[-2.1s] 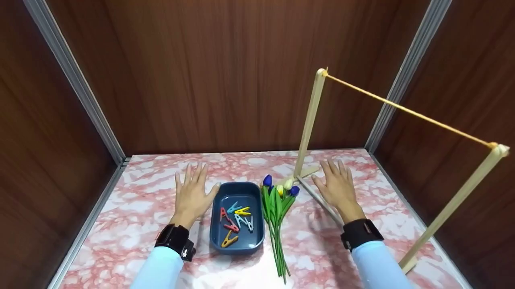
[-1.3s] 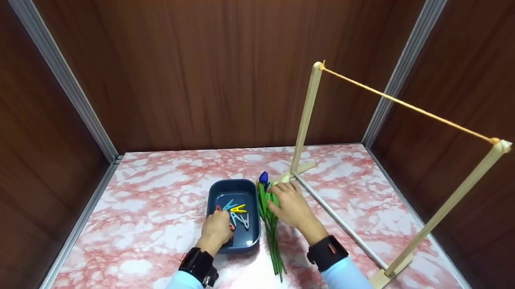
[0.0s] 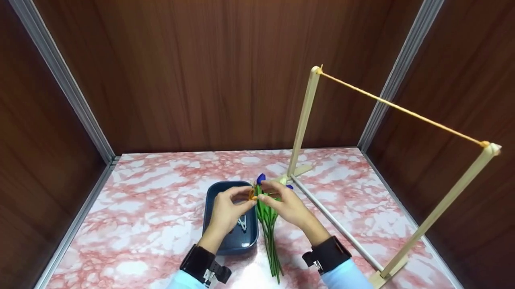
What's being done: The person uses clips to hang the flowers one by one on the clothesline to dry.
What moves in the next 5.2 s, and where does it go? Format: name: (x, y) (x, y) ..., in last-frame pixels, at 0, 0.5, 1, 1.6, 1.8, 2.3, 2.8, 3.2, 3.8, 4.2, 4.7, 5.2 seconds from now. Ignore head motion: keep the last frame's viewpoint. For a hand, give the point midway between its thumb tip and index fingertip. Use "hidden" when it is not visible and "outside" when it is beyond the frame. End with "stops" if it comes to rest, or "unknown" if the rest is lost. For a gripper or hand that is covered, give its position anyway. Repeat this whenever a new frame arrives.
orange clothespin: (253, 195) (262, 188) (267, 183) (269, 175) (269, 174) (270, 178) (275, 182) (280, 187) (283, 190) (285, 189) (292, 178) (305, 169)
blue tulip: (275, 214) (275, 214) (275, 214) (275, 214) (275, 214) (275, 214) (275, 214) (275, 214) (277, 214) (278, 213) (282, 202) (282, 178)
left hand: (258, 192) (266, 186) (272, 185) (274, 179) (274, 178) (275, 179) (275, 206) (279, 225) (280, 226) (280, 223) (286, 200) (286, 173)
right hand: (264, 187) (264, 186) (268, 182) (270, 174) (270, 172) (271, 173) (277, 172) (282, 177) (285, 181) (287, 180) (295, 169) (309, 159)

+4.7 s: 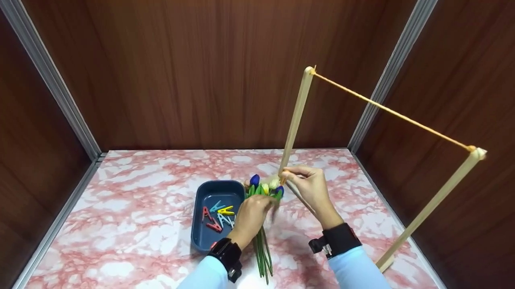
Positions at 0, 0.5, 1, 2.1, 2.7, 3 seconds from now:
orange clothespin: (283, 178) (296, 169) (309, 154) (333, 70) (324, 69) (321, 71)
blue tulip: (273, 202) (274, 178) (281, 159) (309, 117) (312, 114) (311, 112)
left hand: (277, 200) (277, 173) (288, 149) (318, 113) (321, 107) (320, 106)
right hand: (286, 169) (301, 159) (314, 145) (341, 53) (334, 54) (329, 57)

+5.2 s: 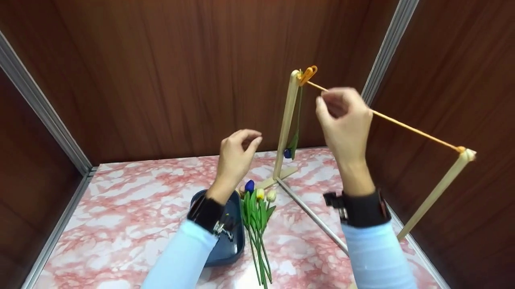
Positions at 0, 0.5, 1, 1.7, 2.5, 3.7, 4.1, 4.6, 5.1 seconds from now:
red clothespin: hidden (213, 238) (213, 238) (215, 238) (220, 220) (242, 204) (243, 198) (241, 197) (240, 194)
left hand: (266, 134) (241, 169) (223, 215) (213, 227) (223, 217) (238, 196) (248, 195) stops
right hand: (324, 94) (295, 164) (265, 197) (263, 209) (256, 211) (248, 203) (247, 203) (250, 191) (243, 190)

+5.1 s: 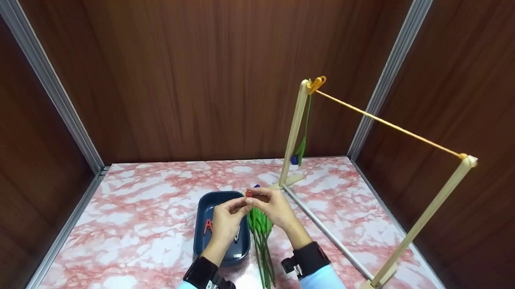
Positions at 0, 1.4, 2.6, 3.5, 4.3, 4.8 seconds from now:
red clothespin: (249, 195) (254, 199) (268, 212) (284, 195) (295, 178) (321, 133)
blue tulip: (258, 220) (258, 220) (258, 219) (258, 198) (267, 174) (293, 156)
left hand: (255, 198) (255, 200) (268, 240) (266, 199) (270, 159) (300, 140)
right hand: (251, 192) (257, 187) (271, 200) (289, 184) (302, 168) (329, 122)

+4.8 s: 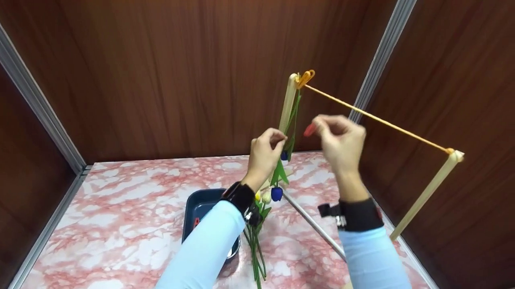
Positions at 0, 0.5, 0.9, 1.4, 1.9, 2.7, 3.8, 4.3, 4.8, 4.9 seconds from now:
red clothespin: (310, 129) (323, 88) (322, 83) (314, 90) (313, 92) (312, 92) (311, 93) (316, 89) stops
blue tulip: (282, 153) (298, 133) (301, 128) (302, 130) (300, 130) (303, 128) (297, 131) stops
left hand: (289, 136) (305, 122) (308, 118) (309, 118) (306, 117) (308, 116) (267, 156) (234, 189) (226, 217) (225, 222)
right hand: (318, 117) (334, 72) (330, 68) (323, 75) (322, 78) (320, 78) (323, 74) (316, 147) (281, 213) (276, 216)

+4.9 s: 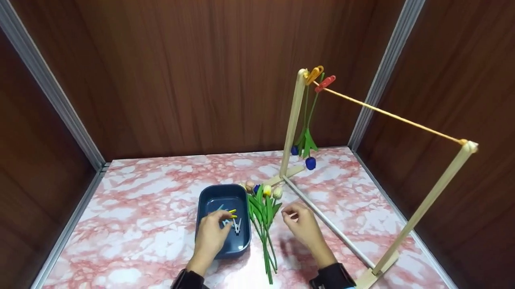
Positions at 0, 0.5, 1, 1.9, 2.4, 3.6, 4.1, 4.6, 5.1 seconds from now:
pale blue clothespin: (228, 223) (229, 225) (230, 226) (238, 199) (256, 198) (271, 200) (274, 204) (282, 206) (290, 198)
white tulip: (270, 217) (270, 217) (270, 217) (270, 217) (270, 217) (270, 217) (268, 218) (267, 218) (265, 201)
left hand: (237, 217) (233, 220) (231, 224) (242, 197) (260, 199) (272, 223) (274, 239) (274, 235) (274, 199)
right hand: (286, 211) (277, 219) (279, 223) (267, 194) (258, 194) (273, 189) (278, 193) (284, 195) (295, 186)

